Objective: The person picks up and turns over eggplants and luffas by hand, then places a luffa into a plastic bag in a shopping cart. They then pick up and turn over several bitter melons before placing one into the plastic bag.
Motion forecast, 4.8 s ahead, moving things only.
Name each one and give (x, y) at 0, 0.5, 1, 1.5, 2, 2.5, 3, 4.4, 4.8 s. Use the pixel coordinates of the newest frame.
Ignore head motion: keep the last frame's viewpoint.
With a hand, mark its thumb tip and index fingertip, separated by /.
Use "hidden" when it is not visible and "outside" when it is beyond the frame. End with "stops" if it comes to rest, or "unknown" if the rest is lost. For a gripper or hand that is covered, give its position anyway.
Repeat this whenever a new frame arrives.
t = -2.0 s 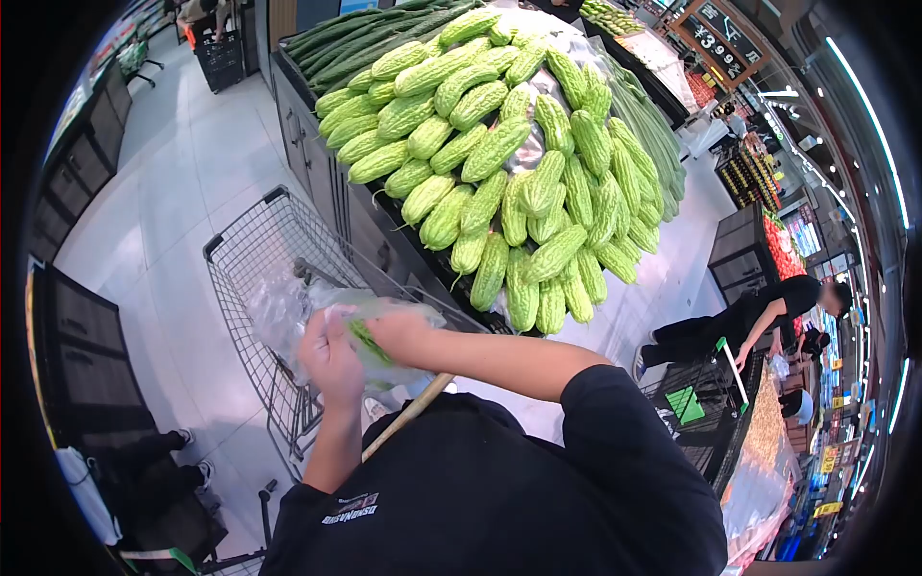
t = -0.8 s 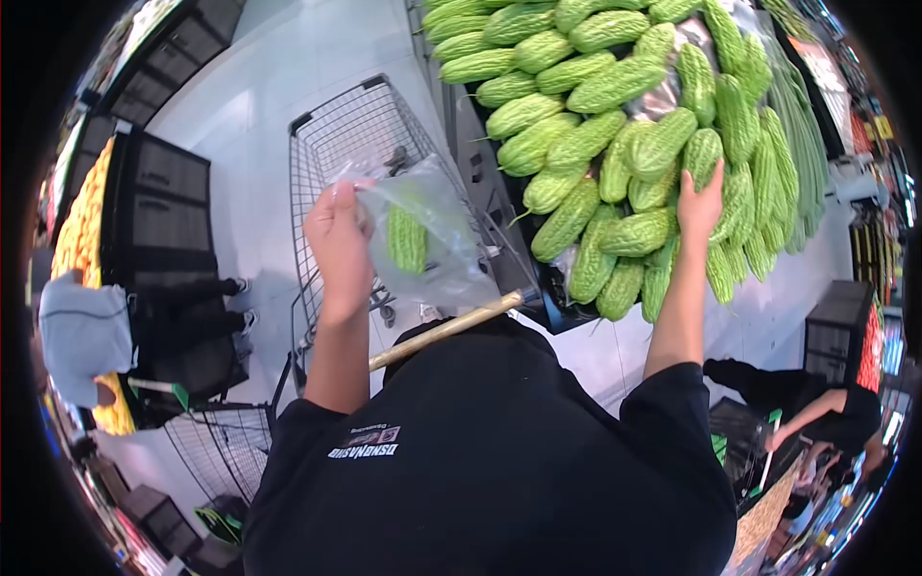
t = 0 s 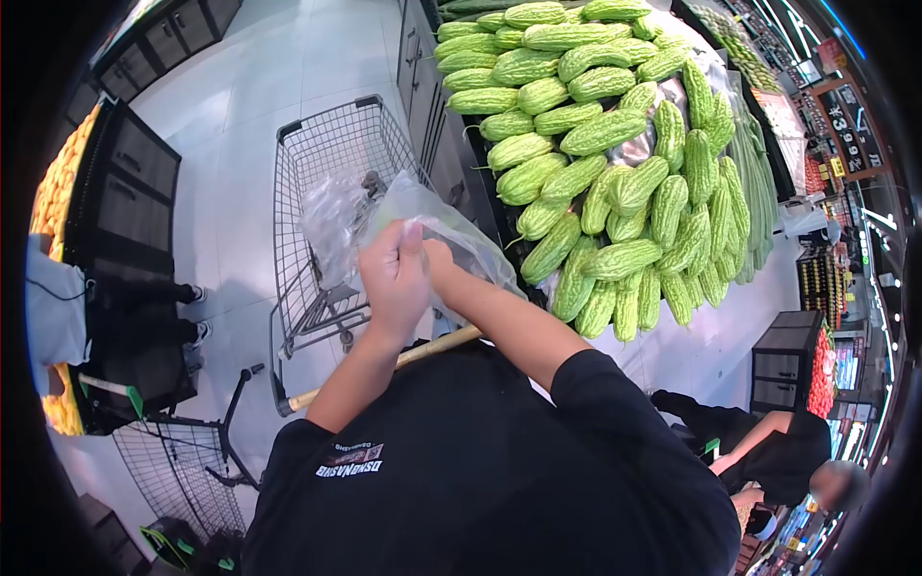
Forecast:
clear plastic bag: (439, 245) (437, 253) (429, 272) (381, 223) (354, 109) stops
wire shopping cart: (346, 223) (346, 223) (346, 223) (346, 223) (346, 223) (363, 207) (349, 177) (339, 107) (348, 98)
green bitter melon: (410, 239) (404, 237) (423, 282) (534, 286) (635, 119) (635, 116) (634, 110) stops
long green bitter melon: (700, 164) (700, 164) (700, 164) (700, 164) (700, 164) (700, 164) (700, 164) (661, 145) (628, 181)
left hand: (414, 223)/(431, 228) (392, 245)/(377, 207) (345, 220)/(352, 219) (328, 244)/(326, 230) (439, 315)/(437, 279) (447, 326)/(436, 316) (420, 272)/(411, 259) (405, 143)/(396, 135) (394, 138)/(395, 124)
right hand: (392, 260)/(394, 241) (378, 231)/(373, 227) (434, 261)/(409, 270) (582, 287)/(545, 256) (644, 105)/(672, 136) (619, 124)/(672, 126) (630, 118)/(677, 124) (642, 102)/(677, 127) (636, 122)/(654, 146)

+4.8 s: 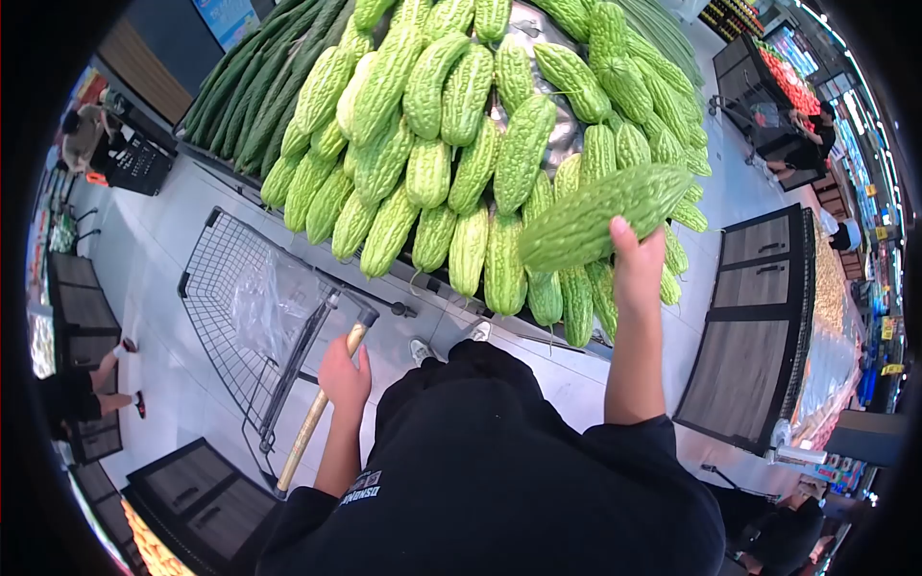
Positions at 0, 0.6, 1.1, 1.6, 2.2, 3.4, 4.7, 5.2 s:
wire shopping cart: (267, 320) (383, 270) stops
long green bitter melon: (602, 216) (513, 277) (538, 184) (501, 91) (500, 106) (502, 112) (547, 100) (547, 100)
tapered green bitter melon: (598, 158) (598, 158) (598, 158) (598, 158) (598, 158) (601, 179) (563, 171) (563, 171)
curved green bitter melon: hidden (625, 88) (625, 88) (625, 88) (625, 88) (625, 88) (625, 88) (653, 69)
left hand: (363, 350)/(348, 338) (461, 234)/(509, 238) (560, 188)/(525, 133) (492, 144)/(468, 101) (497, 169)/(472, 119) (482, 183)/(461, 133) (608, 95)/(622, 49) (660, 54)/(663, 33)
right hand: (609, 221)/(623, 191) (513, 303)/(512, 281) (522, 249)/(569, 189) (474, 135)/(543, 91) (488, 143)/(542, 114) (590, 211)/(623, 203) (581, 323)/(598, 312) (588, 333)/(607, 318)

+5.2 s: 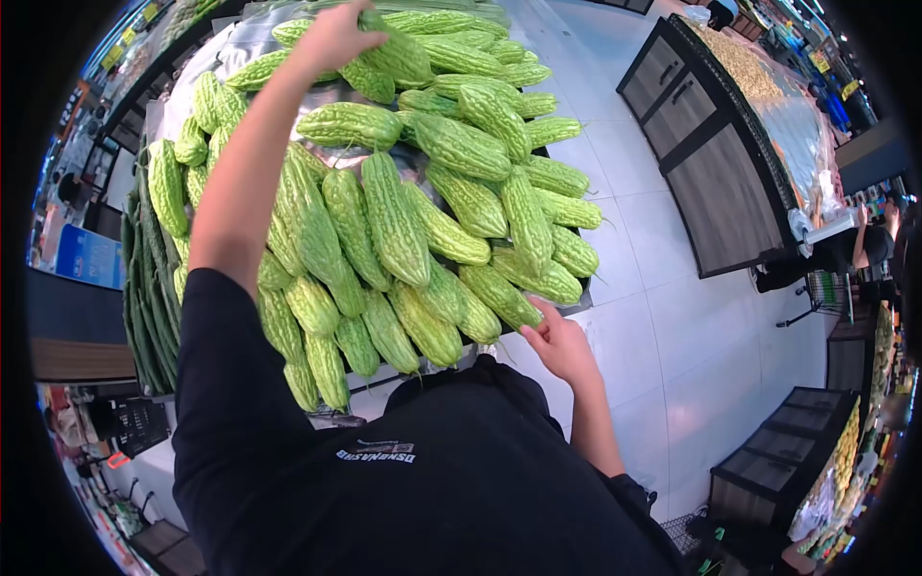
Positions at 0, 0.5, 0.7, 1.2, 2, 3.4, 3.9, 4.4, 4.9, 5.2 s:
tapered green bitter melon: (395, 219) (395, 219) (395, 219) (395, 219) (395, 219) (390, 190) (389, 200) (388, 215) stops
curved green bitter melon: (395, 52) (482, 299) (490, 305) (541, 308) (531, 267) (466, 190) (412, 144) (406, 138) (400, 157) (399, 162)
green bitter melon: (350, 125) (350, 125) (350, 125) (372, 130) (368, 128) (364, 122) stops
left hand: (382, 37)/(372, 13) (468, 298)/(493, 240) (479, 300)/(505, 241) (354, 152)/(398, 110) (373, 98)/(333, 98) (420, 223)/(382, 177) (420, 238)/(370, 201) (417, 243)/(365, 223) (412, 245)/(363, 224) unknown
right hand: (525, 330)/(534, 301) (478, 336)/(501, 225) (469, 337)/(489, 262) (526, 326)/(545, 274) (517, 287)/(525, 235) (459, 181)/(454, 158) (399, 142)/(406, 116) (392, 161)/(422, 111) (397, 188)/(414, 135) (405, 187)/(409, 140)

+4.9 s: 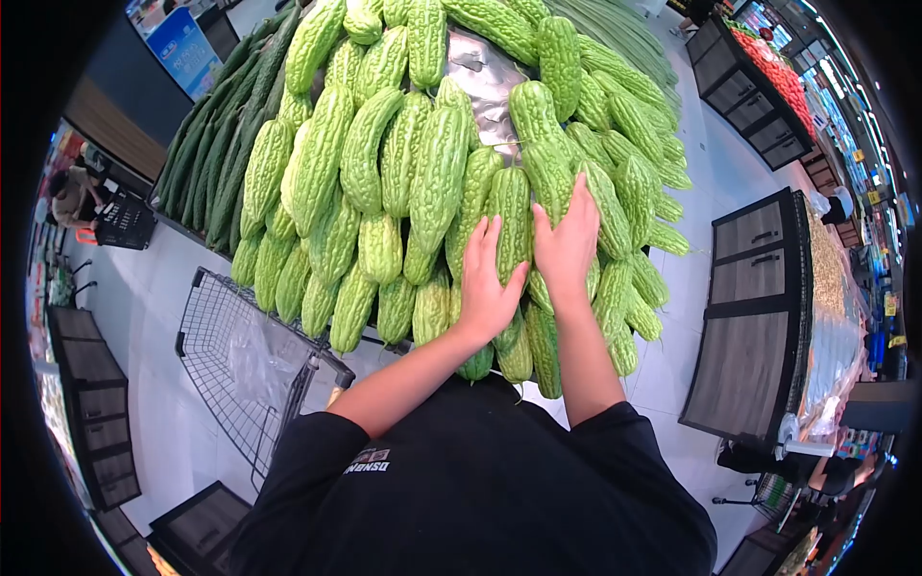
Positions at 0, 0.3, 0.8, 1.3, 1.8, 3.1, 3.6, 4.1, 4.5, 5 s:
curved green bitter melon: (552, 180) (551, 185) (558, 212) stops
green bitter melon: (605, 206) (605, 206) (595, 199) (632, 269) (654, 411) (605, 201) stops
slender green bitter melon: (611, 300) (611, 300) (611, 300) (611, 300) (611, 300) (611, 300) (619, 289) (658, 328) (644, 344) (663, 307)
right hand: (539, 208)/(584, 176) (548, 213)/(581, 179) (592, 241)/(624, 198) (621, 312)/(658, 269) (658, 434)/(675, 394) (598, 224)/(630, 187) (675, 291)/(676, 262) (675, 318)/(668, 301) (644, 221)/(668, 175) (650, 215)/(667, 167)

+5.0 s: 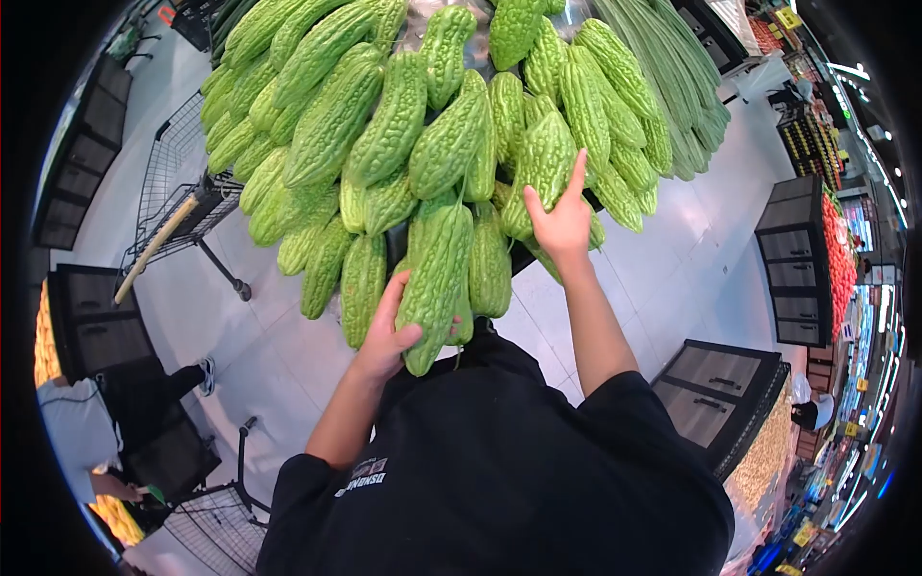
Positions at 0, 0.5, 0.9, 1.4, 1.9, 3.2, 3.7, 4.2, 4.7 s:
slender green bitter melon: (435, 285) (529, 189) (535, 135) (511, 186) (456, 221) (479, 195) (546, 168) (661, 146) (708, 132)
plump green bitter melon: (540, 173) (619, 223) (625, 229) (637, 197) (532, 143) (520, 140) (524, 130) stops
darker green bitter melon: (516, 29) (516, 29) (516, 29) (516, 29) (516, 29) (516, 29) (516, 29) (516, 29) outside
left hand: (414, 327)/(424, 267) (555, 223)/(507, 194) (546, 175)/(516, 147) (538, 223)/(483, 200) (483, 272)/(436, 243) (508, 237)/(455, 220) (558, 205)/(507, 177) (662, 154)/(614, 112) (537, 23)/outside
right hand: (526, 196)/(589, 158) (637, 234)/(625, 197) (643, 243)/(633, 202) (646, 219)/(624, 186) (546, 129)/(544, 97) (555, 138)/(504, 115) (591, 238)/(578, 152) (670, 216)/(635, 164) (714, 193)/(673, 155)

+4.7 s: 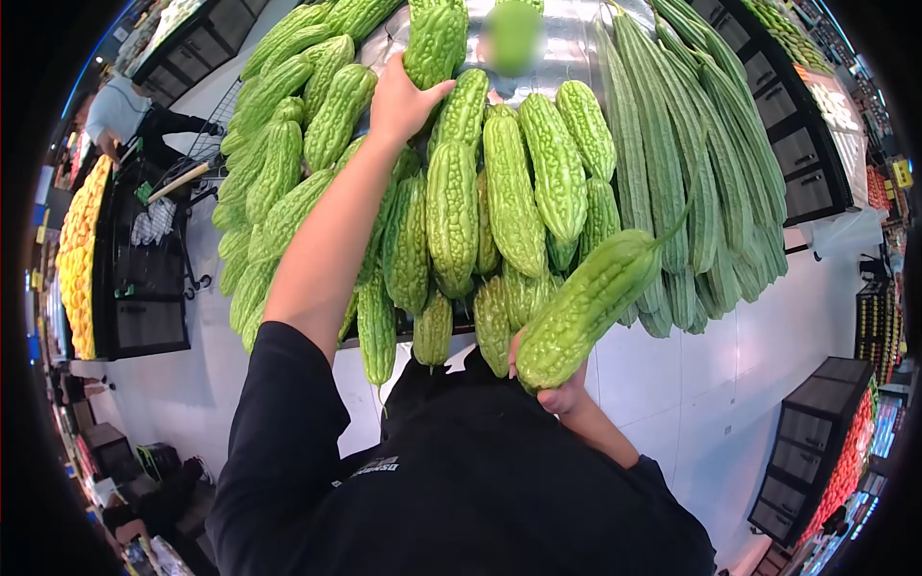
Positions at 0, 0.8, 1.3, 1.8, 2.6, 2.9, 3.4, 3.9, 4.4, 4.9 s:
slender green bitter melon: (588, 308) (548, 239) (511, 212) (430, 240) (670, 159) (602, 113) (580, 113) stops
darker green bitter melon: (435, 43) (407, 80) (400, 85) stops
pale green bitter melon: (434, 21) (434, 21) (434, 21) (434, 21) (434, 21) (434, 21) (434, 21) (434, 21) outside outside
short green bitter melon: (514, 35) (514, 35) (514, 35) (514, 35) (514, 35) (514, 35) (514, 35) (514, 21) (536, 11) outside
left hand: (452, 84)/(398, 50) (431, 74)/(385, 68) (416, 123)/(385, 89) (436, 249)/(426, 212) (414, 262)/(406, 229) (412, 271)/(402, 237) (383, 278)/(373, 248) (447, 94)/(415, 51) (477, 18)/outside (469, 3)/outside
right hand: (538, 399)/(547, 312) (522, 331)/(529, 254) (481, 298)/(518, 227) (433, 327)/(479, 221) (681, 201)/(672, 174) (598, 149)/(615, 115) (583, 152)/(606, 99) (489, 19)/outside (514, 11)/outside (537, 0)/outside

